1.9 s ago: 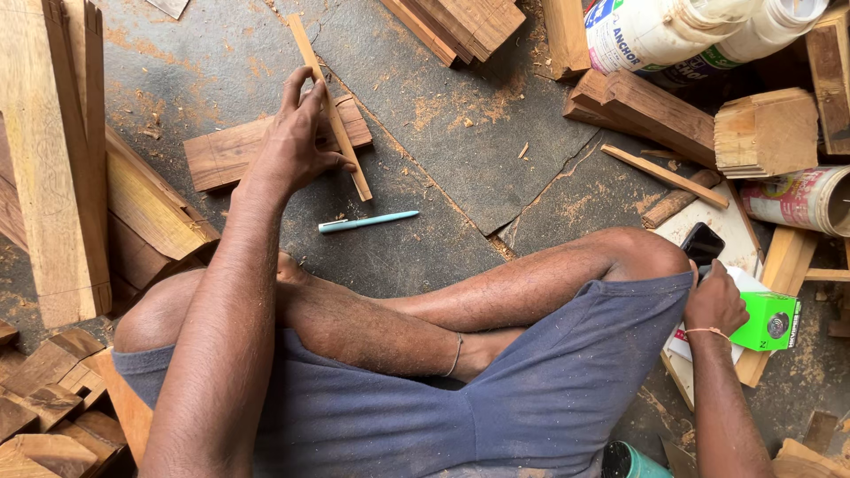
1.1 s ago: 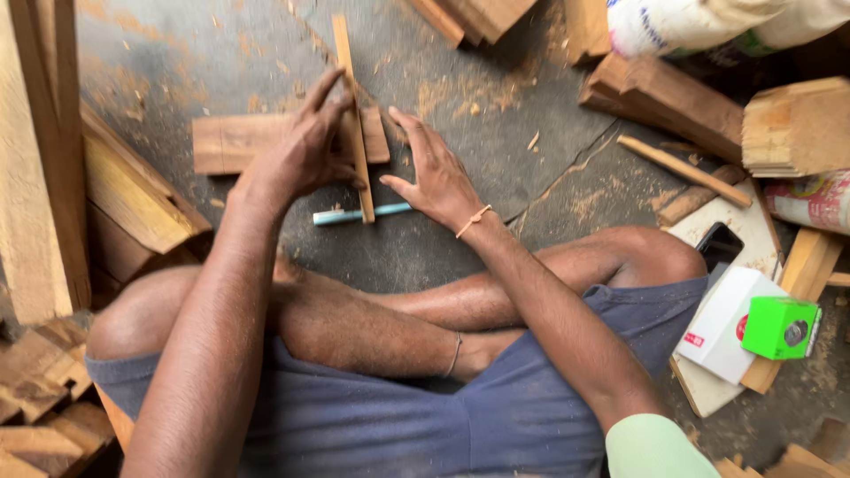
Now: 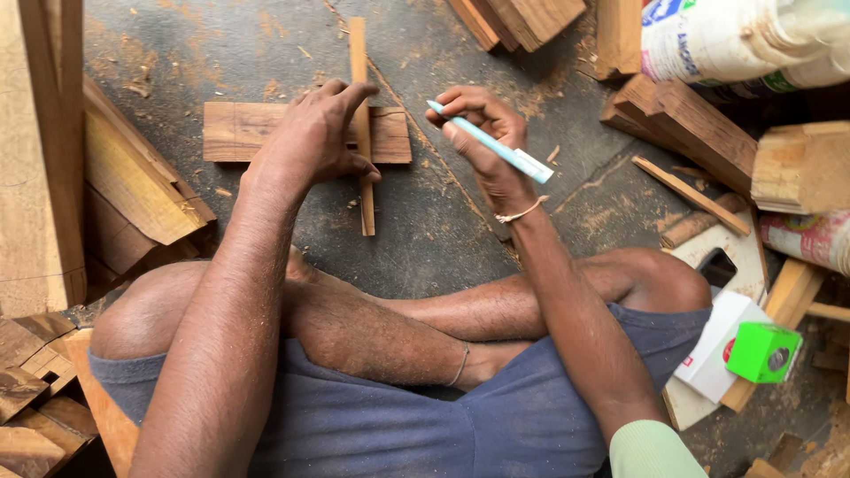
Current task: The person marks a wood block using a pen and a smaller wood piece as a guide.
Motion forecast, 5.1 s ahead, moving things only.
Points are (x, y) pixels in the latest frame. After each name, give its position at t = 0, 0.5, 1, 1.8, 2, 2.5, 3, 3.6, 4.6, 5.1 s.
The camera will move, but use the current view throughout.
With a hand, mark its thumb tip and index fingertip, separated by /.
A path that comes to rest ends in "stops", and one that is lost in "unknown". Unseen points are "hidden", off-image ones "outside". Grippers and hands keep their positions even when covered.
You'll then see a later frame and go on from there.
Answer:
light blue pen: (490, 141) (444, 129) (437, 129) (434, 132) (434, 132) (431, 205) (420, 135) (476, 171) outside outside
thin wooden guide strip: (363, 126) (377, 124) (377, 128) (379, 130) (380, 130) (378, 129) (378, 129) (377, 122) (333, 87) (349, 76)
dark brown wood block: (307, 134) (307, 134) (307, 134) (307, 134) (307, 134) (307, 134) (307, 134) (307, 134) outside hidden
left hand: (370, 185)/(371, 88) (379, 187)/(376, 63) (377, 180)/(370, 59) (383, 183)/(372, 59) (383, 183)/(373, 61) (385, 183)/(370, 58) (382, 176)/(368, 60) (373, 175)/(393, 64) (323, 91)/(322, 44) outside
right hand: (447, 129)/(447, 112) (403, 124)/(404, 113) (400, 121)/(399, 111) (399, 120)/(398, 111) (401, 120)/(399, 111) (410, 190)/(409, 193) (397, 125)/(395, 106) (444, 160)/(429, 148) outside outside

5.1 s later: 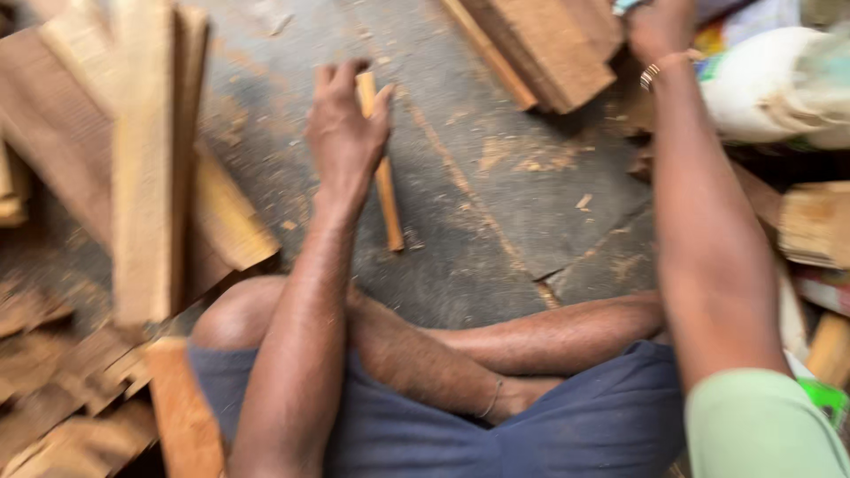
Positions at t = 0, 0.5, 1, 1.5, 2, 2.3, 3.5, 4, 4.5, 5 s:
light blue pen: (624, 5) (385, 210) (441, 248) (664, 305) (587, 259) (586, 250) (516, 268) stops
thin wooden guide strip: (380, 162) (354, 189) (420, 220) (633, 211) (542, 222) (531, 227) (510, 223) stops
orange-brown wood block: (183, 412) (183, 412) (171, 465) (334, 440) (411, 225) (383, 243) (388, 253) stops
left hand: (390, 90)/(365, 64) (176, 430)/(135, 414) outside outside (369, 257)/(376, 203) (395, 275)/(400, 200) (417, 287)/(430, 232) stops
right hand: (632, 12)/(635, 8) (354, 239)/(364, 210) (429, 259)/(414, 252) (600, 281)/(630, 268) (553, 256)/(563, 244) (563, 231)/(562, 225) (468, 280)/(471, 274) stops

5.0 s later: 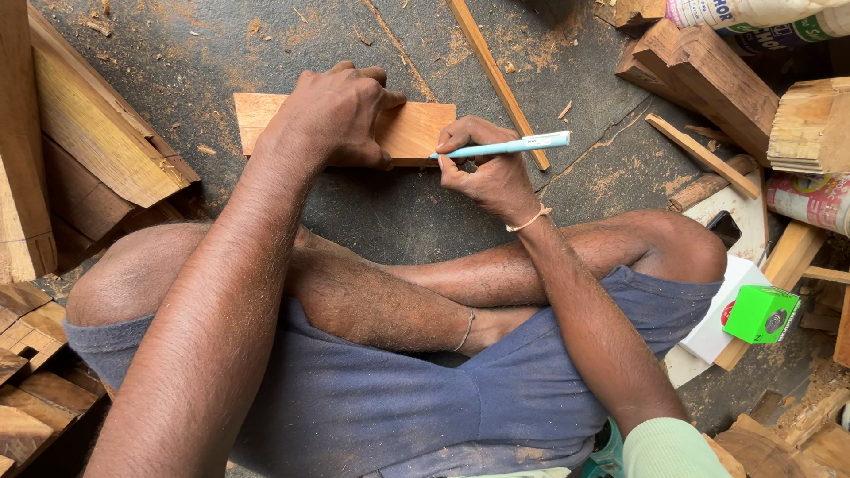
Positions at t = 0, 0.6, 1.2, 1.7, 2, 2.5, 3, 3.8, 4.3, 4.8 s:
light blue pen: (501, 146) (516, 147) (508, 165) (508, 166) (510, 165) (510, 164) (510, 164) (558, 152) (512, 149) (499, 143)
orange-brown wood block: (345, 129) (343, 148) (348, 152) (349, 152) (350, 152) (349, 153) (349, 152) (387, 123) (478, 123) (479, 133)
left hand: (384, 171)/(396, 97) (382, 191)/(392, 105) (382, 186)/(408, 106) (384, 190)/(402, 113) (385, 187)/(403, 113) (385, 187)/(402, 113) (384, 188)/(402, 113) (320, 156)/(308, 88) (386, 158)/(408, 77) (392, 171)/(406, 98)
right hand: (440, 161)/(446, 154) (456, 137)/(460, 129) (454, 137)/(466, 137) (457, 137)/(466, 138) (456, 137)/(464, 138) (456, 137)/(464, 139) (456, 137)/(464, 138) (497, 117)/(506, 116) (452, 144)/(458, 134) (438, 160)/(444, 154)

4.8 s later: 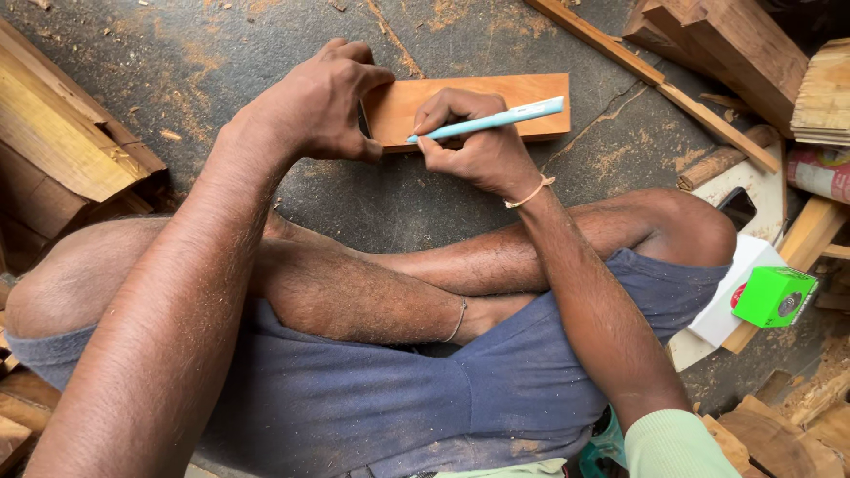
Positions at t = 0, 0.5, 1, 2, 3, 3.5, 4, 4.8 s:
light blue pen: (486, 122) (475, 126) (470, 129) (475, 128) (473, 124) (473, 121) (471, 121) (582, 50)
thin wooden guide strip: (588, 33) (588, 33) (588, 33) (588, 33) (588, 33) (588, 33) (588, 33) (588, 13)
orange-brown wood block: (466, 110) (464, 112) (462, 115) (460, 115) (470, 115) (473, 114) (471, 113) (453, 92)
left hand: (373, 155)/(386, 73) (370, 154)/(384, 68) (376, 157)/(382, 73) (369, 151)/(381, 67) (366, 140)/(382, 74) (368, 146)/(388, 69) (367, 144)/(387, 70) (355, 125)/(349, 32)
right hand: (420, 143)/(426, 136) (415, 146)/(422, 139) (413, 148)/(420, 141) (414, 149)/(420, 142) (414, 89)/(428, 91) (413, 87)/(423, 89) (412, 88)/(423, 89) (550, 55)/(577, 2)

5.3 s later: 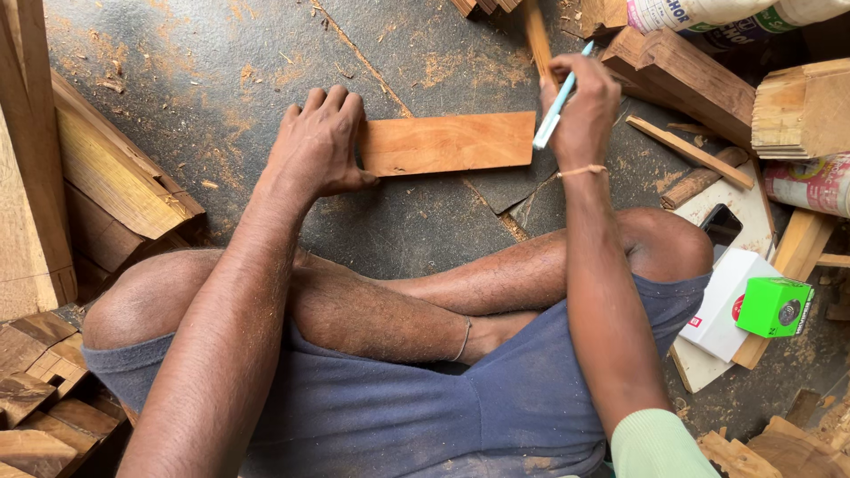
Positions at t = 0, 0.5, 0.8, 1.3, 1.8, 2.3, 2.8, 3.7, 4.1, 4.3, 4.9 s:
light blue pen: (563, 96) (429, 171) (466, 148) (443, 151) (439, 144) (437, 144) (435, 145) (433, 145) (432, 146) (433, 146) (435, 186)
thin wooden guide strip: (542, 56) (373, 154) (335, 164) (326, 151) (373, 153) (376, 152) (378, 152) stops
left hand: (371, 186)/(354, 118) (341, 106)/(340, 79) (359, 167)/(345, 105) (327, 133)/(305, 115) (384, 149)/(347, 77) (375, 185)/(364, 82) (377, 190)/(366, 85) stops
right hand: (540, 81)/(550, 68) (390, 154)/(406, 145) (438, 117)/(422, 112) (402, 141)/(400, 130) (400, 136)/(402, 128) (399, 133)/(401, 127) (397, 134)/(400, 131) (395, 132)/(401, 130) (395, 134)/(399, 130) (395, 133)/(400, 131) (403, 175)/(409, 179)

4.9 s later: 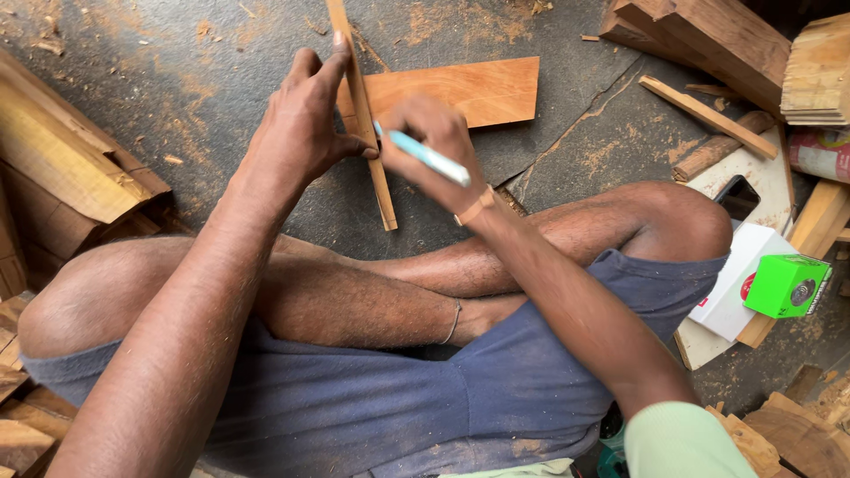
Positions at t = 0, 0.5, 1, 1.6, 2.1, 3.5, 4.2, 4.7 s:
light blue pen: (422, 153) (422, 102) (421, 104) (412, 114) (530, 80) (455, 115) (447, 118) (446, 115)
thin wooden guide strip: (363, 112) (361, 114) (361, 109) (361, 110) (356, 108) (386, 127) stops
orange-brown wood block: (437, 97) (437, 97) (437, 97) (437, 97) (439, 102) (308, 122) stops
left hand: (365, 156)/(342, 39) (366, 158)/(340, 38) (371, 162)/(341, 41) (369, 161)/(344, 39) (361, 153)/(337, 41) (382, 169)/(381, 50) stops
right hand: (387, 141)/(393, 145) (383, 89)/(383, 77) (379, 92)/(382, 82) (379, 103)/(383, 105) (484, 115)/(496, 49) (427, 101)/(425, 82) (418, 106)/(416, 98) (414, 104)/(414, 97)

